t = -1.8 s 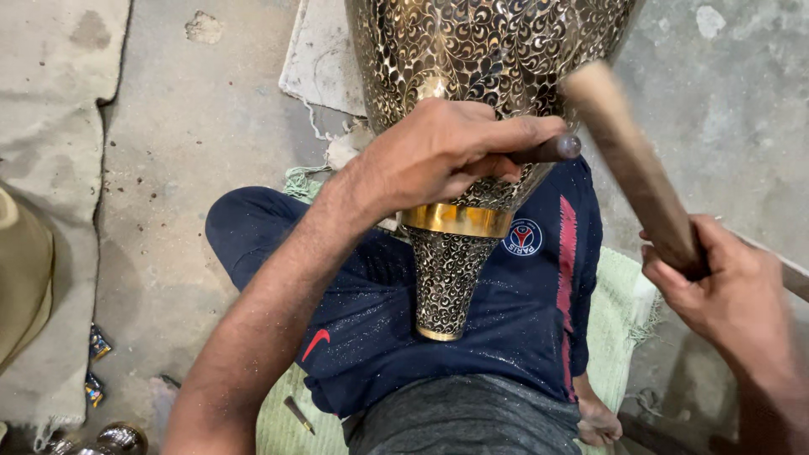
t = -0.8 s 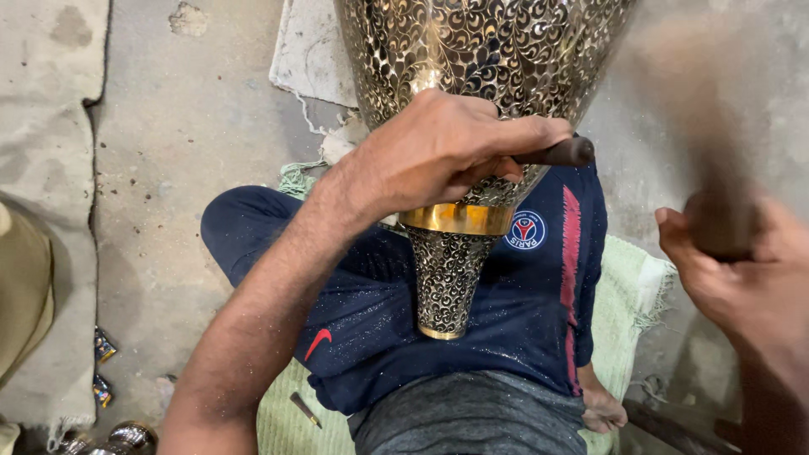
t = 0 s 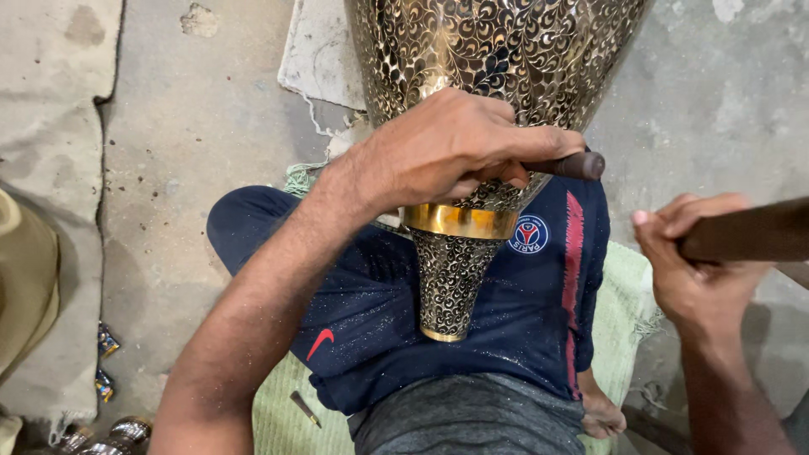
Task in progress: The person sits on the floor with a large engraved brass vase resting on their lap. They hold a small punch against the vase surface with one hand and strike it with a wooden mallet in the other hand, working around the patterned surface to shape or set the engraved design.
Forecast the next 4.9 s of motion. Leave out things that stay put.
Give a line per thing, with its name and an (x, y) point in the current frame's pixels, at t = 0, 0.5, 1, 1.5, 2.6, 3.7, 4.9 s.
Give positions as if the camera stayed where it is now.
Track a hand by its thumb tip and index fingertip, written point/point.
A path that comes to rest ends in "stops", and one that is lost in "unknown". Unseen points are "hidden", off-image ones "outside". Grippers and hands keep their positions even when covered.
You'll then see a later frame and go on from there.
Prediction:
wooden mallet stick: (756, 233) (762, 181) (697, 142) (637, 140) (716, 136) (637, 84) (576, 104)
dark metal punch: (562, 164) (564, 165) (564, 140) (569, 151) (572, 153) (518, 127) hidden
left hand: (523, 170)/(580, 139) (522, 171)/(586, 140) (545, 165)/(590, 125) (537, 166)/(589, 128) (542, 167)/(588, 131) (523, 143)/(524, 101) (514, 142)/(519, 123)
right hand: (648, 228)/(669, 223) (678, 206)/(696, 208) (654, 222)/(681, 212) (646, 212)/(671, 204) (672, 205)/(698, 221) (726, 124)/(739, 107) (700, 109)/(712, 93)

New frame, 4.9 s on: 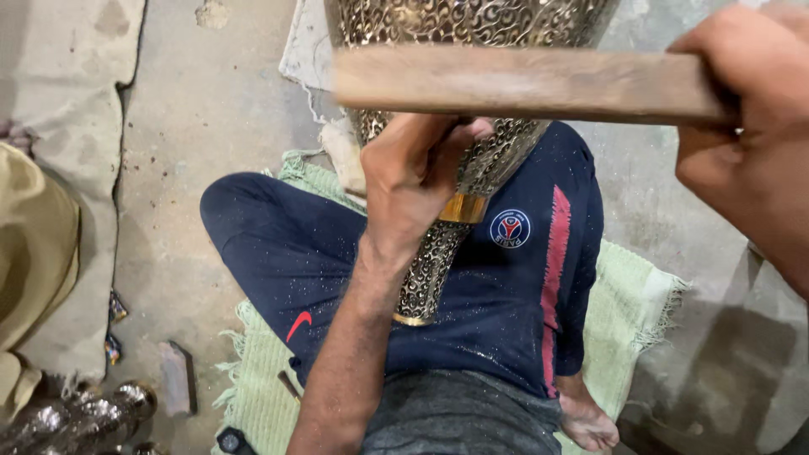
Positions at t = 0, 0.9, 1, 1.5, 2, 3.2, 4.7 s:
wooden mallet stick: (537, 82) (692, 49) (537, 64) (536, 73) (631, 63) (591, 67) (679, 99)
dark metal punch: hidden (474, 103) (473, 112) (476, 112) (481, 109) (508, 104) (510, 108)
left hand: (474, 123)/(474, 101) (479, 127)/(472, 80) (479, 123)/(476, 93) (475, 131)/(475, 102) (481, 138)/(476, 85) (501, 128)/(508, 74) (487, 126)/(518, 75)
right hand: (667, 86)/(676, 67) (668, 93)/(669, 87) (649, 90)/(662, 81) (658, 110)/(659, 74) (661, 122)/(660, 79) (674, 112)/(685, 93) (715, 129)/(739, 119)

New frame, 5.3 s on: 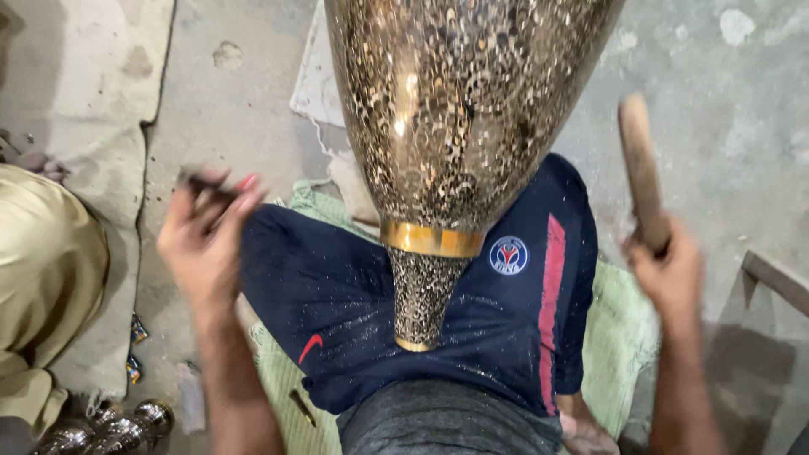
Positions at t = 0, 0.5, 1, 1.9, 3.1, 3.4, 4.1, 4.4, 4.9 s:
wooden mallet stick: (642, 174) (597, 325) (610, 233) (600, 271) outside outside outside outside outside
dark metal punch: (210, 188) (201, 227) (209, 192) (223, 70) outside outside outside outside outside
left hand: (248, 199)/(222, 179) (227, 228)/(207, 213) (233, 196)/(211, 176) (250, 81)/(236, 57) outside outside outside outside outside
right hand: (623, 234)/(639, 220) (583, 308)/(598, 272) (599, 230)/(604, 210) (586, 284)/(604, 252) outside outside outside outside outside

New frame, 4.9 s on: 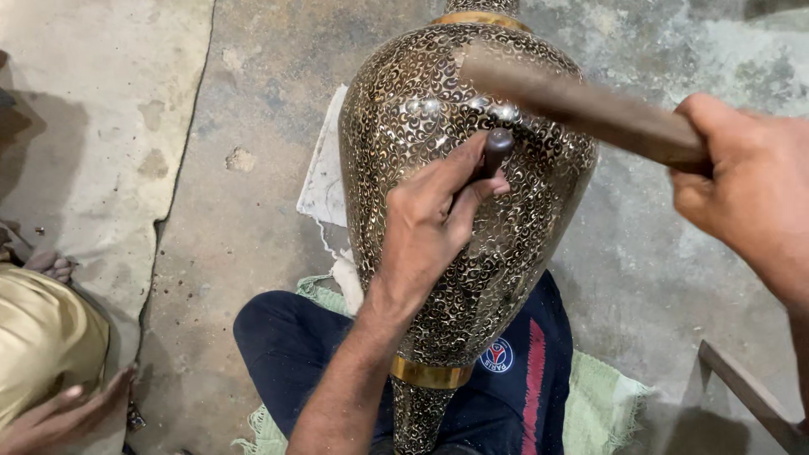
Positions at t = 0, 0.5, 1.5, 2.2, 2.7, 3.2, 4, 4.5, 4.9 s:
wooden mallet stick: (592, 111) (566, 102) (598, 112) (639, 174) (629, 214) (747, 227) (748, 251) (623, 202) (604, 191)
dark metal punch: (492, 155) (491, 151) (497, 165) (527, 183) (528, 186) (533, 188) (531, 185) (530, 187) (508, 174)
left hand: (498, 180)/(494, 134) (473, 174)/(486, 139) (490, 194)/(507, 152) (508, 204)/(543, 165) (499, 191)/(538, 171) (503, 195)/(546, 171) (503, 208)/(545, 168) (503, 203)/(541, 172) (491, 201)/(521, 162)
right hand: (680, 156)/(682, 129) (671, 133)/(675, 111) (633, 201)/(668, 187) (635, 270)/(655, 262) (605, 282)/(627, 264) (628, 252)/(654, 262) (649, 267)/(674, 269) (620, 289)/(639, 267) (622, 280)/(646, 257)

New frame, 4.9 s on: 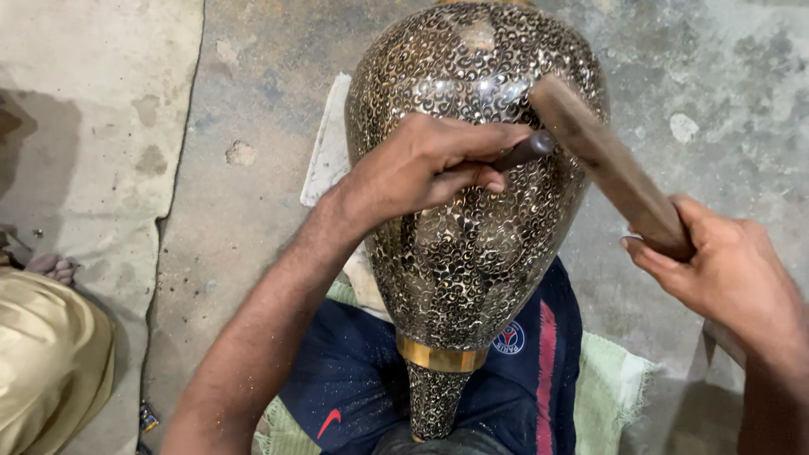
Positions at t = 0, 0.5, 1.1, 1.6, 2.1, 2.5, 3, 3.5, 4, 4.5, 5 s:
wooden mallet stick: (613, 169) (727, 110) (643, 118) (637, 153) (624, 145) (733, 154) (609, 150) (699, 155) (659, 179) (760, 174) (665, 143)
dark metal punch: (522, 153) (524, 147) (528, 147) (525, 151) (544, 171) stops
left hand: (505, 181)/(536, 140) (508, 176)/(534, 129) (507, 178)/(536, 128) (503, 176)/(529, 138) (519, 189)/(556, 151) (520, 189)/(552, 144) (521, 184)/(554, 146) (520, 186)/(556, 151) (519, 186)/(556, 148) (518, 194)/(549, 147) (523, 197)/(556, 152)
right hand: (634, 258)/(657, 234) (644, 193)/(655, 185) (645, 203)/(662, 195) (682, 206)/(684, 182) (639, 216)/(660, 196) (630, 211)/(648, 208) (647, 205)/(663, 203) (655, 203)/(675, 199) (686, 209)/(700, 210) (667, 208)/(687, 210) (663, 221)/(689, 212)

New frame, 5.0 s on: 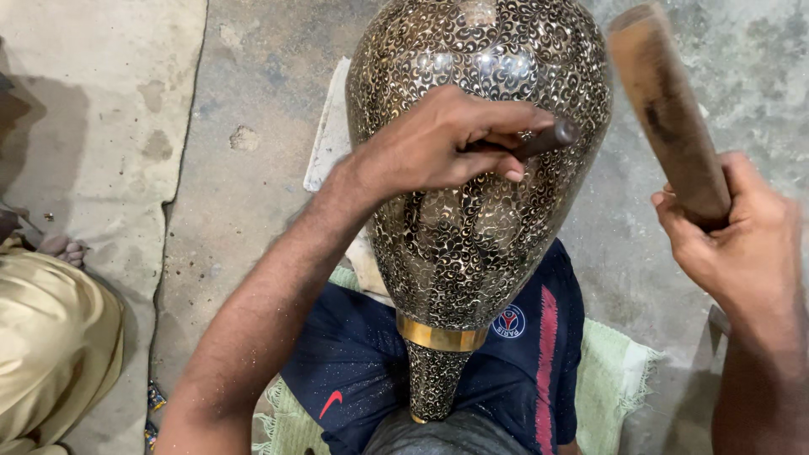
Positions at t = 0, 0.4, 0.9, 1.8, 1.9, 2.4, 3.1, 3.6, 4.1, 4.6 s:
wooden mallet stick: (670, 120) (612, 170) (614, 189) (741, 232) (686, 229) (636, 194) (723, 187) (646, 209) (706, 211) (712, 231)
dark metal punch: (541, 142) (552, 171) (558, 178) (561, 182) (561, 183) (559, 185) (564, 174) (563, 183) stops
left hand: (523, 174)/(556, 127) (525, 182)/(571, 158) (533, 194)/(568, 169) (532, 187)/(561, 175) (532, 189)/(563, 176) (535, 191)/(562, 174) (535, 194)/(566, 173) (536, 197)/(569, 178) (531, 195)/(568, 174) (529, 194)/(570, 174)
right hand: (666, 200)/(693, 191) (597, 246)/(613, 210) (605, 249)/(623, 232) (639, 232)/(659, 229) (630, 229)/(650, 238) (630, 228)/(652, 227) (638, 246)/(656, 246) (619, 249)/(631, 225) (634, 248)/(656, 255) (651, 248)/(673, 266)

